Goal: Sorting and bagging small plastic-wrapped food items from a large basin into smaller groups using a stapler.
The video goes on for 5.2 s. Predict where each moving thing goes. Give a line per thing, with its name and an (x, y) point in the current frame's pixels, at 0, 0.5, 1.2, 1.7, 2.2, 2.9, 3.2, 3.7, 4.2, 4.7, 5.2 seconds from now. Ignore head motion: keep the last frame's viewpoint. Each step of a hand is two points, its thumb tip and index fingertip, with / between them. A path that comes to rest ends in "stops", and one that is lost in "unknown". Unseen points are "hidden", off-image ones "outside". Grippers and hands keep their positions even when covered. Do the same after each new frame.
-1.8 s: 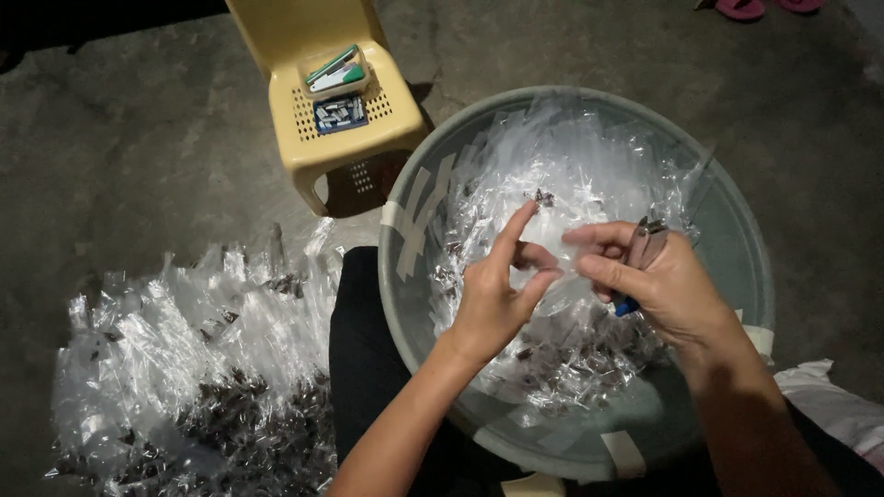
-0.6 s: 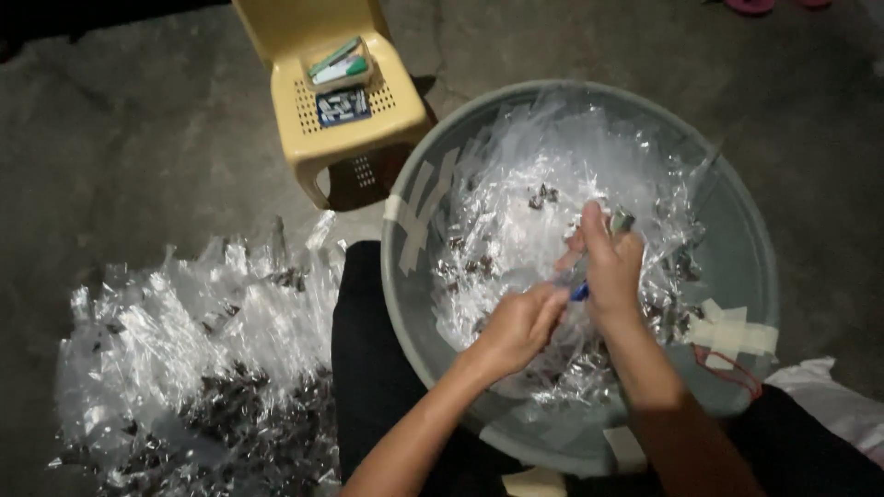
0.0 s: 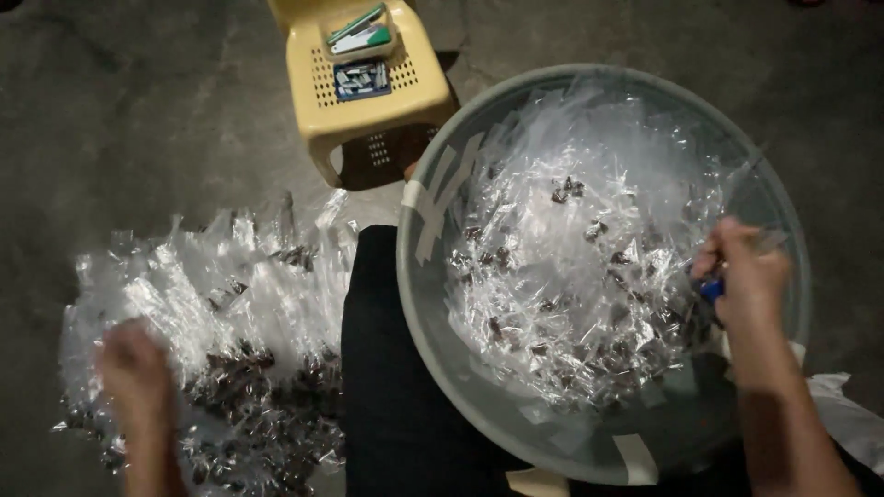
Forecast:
blue and silver stapler: (736, 266) (640, 245) (702, 254) (722, 247) (705, 233) (680, 249) (689, 245) (676, 248) (694, 245) (693, 252) (650, 250)
bunch of clear plastic food packets: hidden hidden (592, 226) (598, 251) (617, 269) (608, 278) (604, 273) (600, 280) (592, 276) (608, 290) (593, 269)
left hand: (136, 334)/(143, 322) (279, 259)/(255, 217) (606, 176)/(611, 178) (578, 204)/(584, 201) (622, 259)/(622, 239) (600, 248)/(607, 242) (593, 229)/(596, 233) (596, 248)/(605, 250) (560, 219)/(583, 216) (618, 305)/(616, 280) (589, 259)/(597, 288)
right hand: (728, 222)/(726, 232) (616, 238)/(619, 244) (664, 246)/(661, 241) (669, 223)/(671, 204) (651, 206)/(659, 197) (629, 249)/(626, 209) (635, 247)/(634, 210) (622, 251)/(619, 219) (630, 252)/(641, 238) (627, 258)/(634, 244) (629, 220)/(622, 213)

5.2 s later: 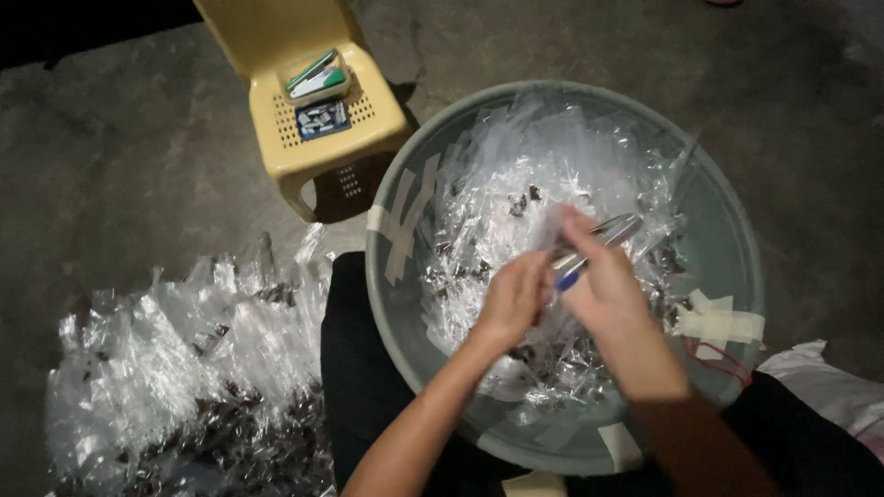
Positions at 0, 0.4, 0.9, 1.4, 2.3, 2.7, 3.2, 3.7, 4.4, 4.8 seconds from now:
blue and silver stapler: (597, 246) (595, 232) (676, 258) (579, 218) (637, 198) (625, 220) (630, 218) (633, 215) (770, 236) (739, 245)
bunch of clear plastic food packets: (548, 269) (554, 295) (80, 342) hidden hidden hidden hidden hidden hidden hidden
bunch of clear plastic food packets: hidden hidden hidden hidden (535, 230) (556, 256) (562, 265) (561, 255) (637, 263) (636, 247)
left hand: (542, 260)/(555, 286) (566, 300)/(564, 330) (105, 371)/(103, 374) (238, 296)/(234, 283) (539, 179)/(535, 172) (559, 222)/(547, 206) (557, 255)/(551, 222) (545, 242)/(564, 252) (546, 301)/(545, 298) (519, 205)/(510, 216)
right hand: (573, 220)/(568, 215) (581, 183)/(574, 238) (657, 232)/(657, 239) (570, 219)/(581, 203) (602, 195)/(605, 188) (578, 213)/(581, 206) (583, 223)/(570, 191) (584, 219)/(576, 190) (708, 238)/(705, 231) (679, 250)/(684, 243)

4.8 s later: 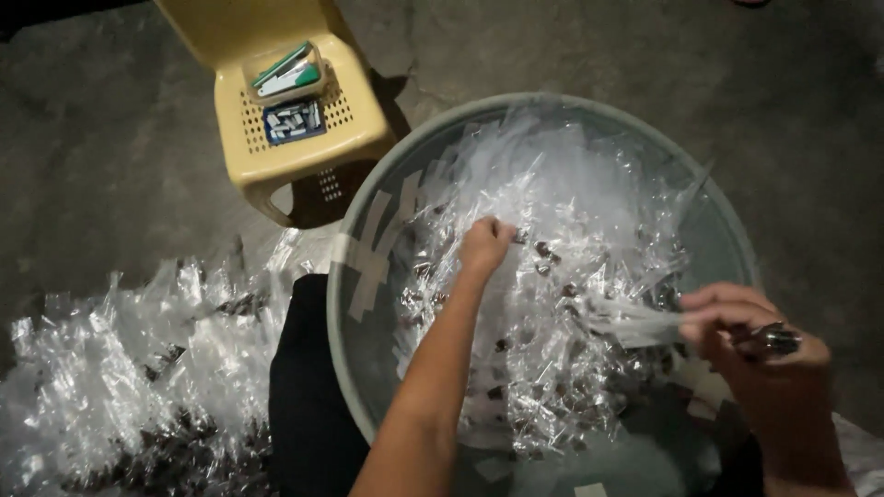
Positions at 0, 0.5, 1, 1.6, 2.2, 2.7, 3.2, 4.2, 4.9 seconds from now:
blue and silver stapler: (764, 341) (665, 325) (649, 366) (627, 336) (650, 320) (584, 304) (661, 308) (619, 287) (644, 301)
bunch of clear plastic food packets: (635, 322) (575, 347) (550, 371) (549, 367) (557, 357) (537, 368) (62, 353) hidden hidden
left hand: (508, 230)/(499, 241) (548, 291)/(550, 273) (566, 325)/(530, 289) (537, 402)/(486, 282) (545, 346)/(556, 386) (541, 372)/(539, 411) (70, 396)/(87, 400) (491, 206)/(483, 214) (511, 233)/(505, 214)
right hand: (687, 335)/(694, 325) (616, 328)/(608, 279) (586, 365)/(579, 305) (564, 369)/(570, 349) (619, 276)/(624, 259) (578, 251)/(565, 306) (635, 287)/(634, 289) (586, 290)/(604, 278) (586, 292)/(589, 287)

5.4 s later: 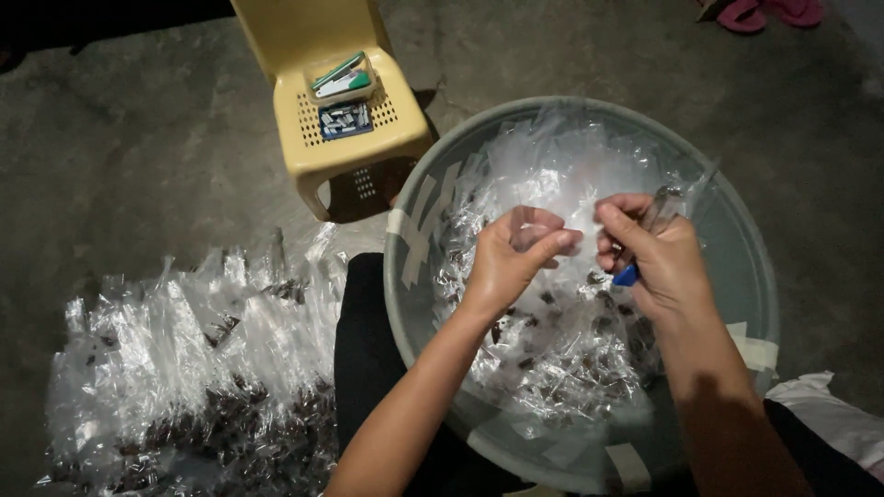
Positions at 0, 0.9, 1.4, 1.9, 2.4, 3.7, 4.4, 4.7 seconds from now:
blue and silver stapler: (646, 235) (805, 250) (640, 258) (648, 250) (611, 251) (581, 246) (582, 272) (601, 226)
bunch of clear plastic food packets: (569, 269) (660, 237) (557, 288) (568, 284) (557, 269) (149, 350) hidden hidden
left hand: (566, 240)/(556, 226) (517, 229)/(519, 219) (544, 237)/(559, 255) (590, 306)/(583, 243) (555, 256)/(564, 291) (184, 370)/(124, 381) (527, 185)/(524, 192) (543, 170)/(544, 171)
right hand: (609, 213)/(606, 209) (761, 224)/(772, 213) (589, 250)/(592, 239) (592, 262)/(595, 253) (586, 213)/(584, 206) (588, 253)/(573, 236) (582, 289)/(579, 292) (575, 230)/(582, 231)

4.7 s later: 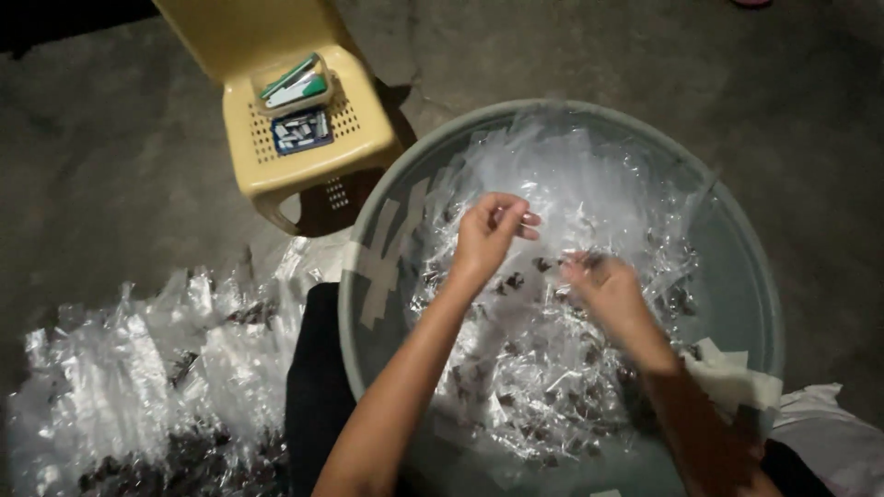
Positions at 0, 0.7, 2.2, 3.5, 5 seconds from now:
blue and silver stapler: (588, 268) (678, 312) (740, 336) (671, 337) (757, 331)
bunch of clear plastic food packets: (511, 262) (572, 382) (642, 347) (564, 429) (57, 402)
left hand: (520, 205)/(522, 204) (574, 335)/(587, 337) (592, 254)/(580, 222) (596, 392)/(585, 335) (94, 423)/(74, 425)
right hand: (558, 274)/(567, 272) (628, 309)/(613, 257) (683, 324)/(680, 278) (600, 343)/(604, 333) (729, 311)/(726, 308)

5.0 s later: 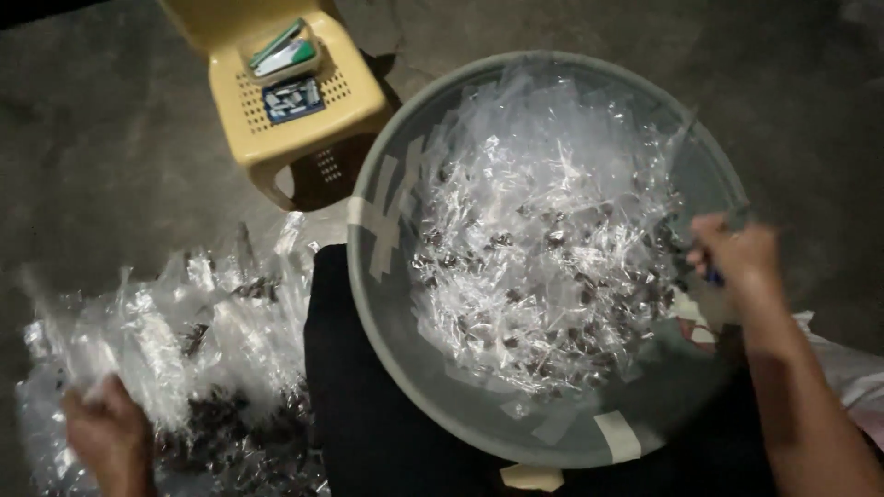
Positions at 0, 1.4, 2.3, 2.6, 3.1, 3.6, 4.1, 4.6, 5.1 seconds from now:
blue and silver stapler: (728, 244) (663, 224) (681, 213) (793, 222) (814, 222) (738, 201) (704, 197) (715, 194) (697, 203)
bunch of clear plastic food packets: (76, 352) (138, 342) hidden hidden hidden hidden hidden hidden hidden
bunch of clear plastic food packets: hidden (530, 215) (585, 254) (693, 234) (701, 210) (631, 214) (617, 227) (623, 229) (615, 244)
left hand: (110, 385)/(90, 389) (552, 152)/(542, 153) (590, 227)/(596, 229) (582, 278)/(578, 267) (543, 149)/(538, 153) (594, 144)/(622, 166) (616, 221)/(627, 229) (580, 189)/(609, 208) (575, 207)/(624, 261)
right hand: (702, 229)/(700, 227) (641, 229)/(652, 226) (634, 216)/(612, 190) (745, 216)/(748, 207) (749, 227)/(760, 217) (686, 204)/(678, 165) (651, 194)/(649, 180) (655, 202)/(659, 182) (641, 215)/(632, 195)

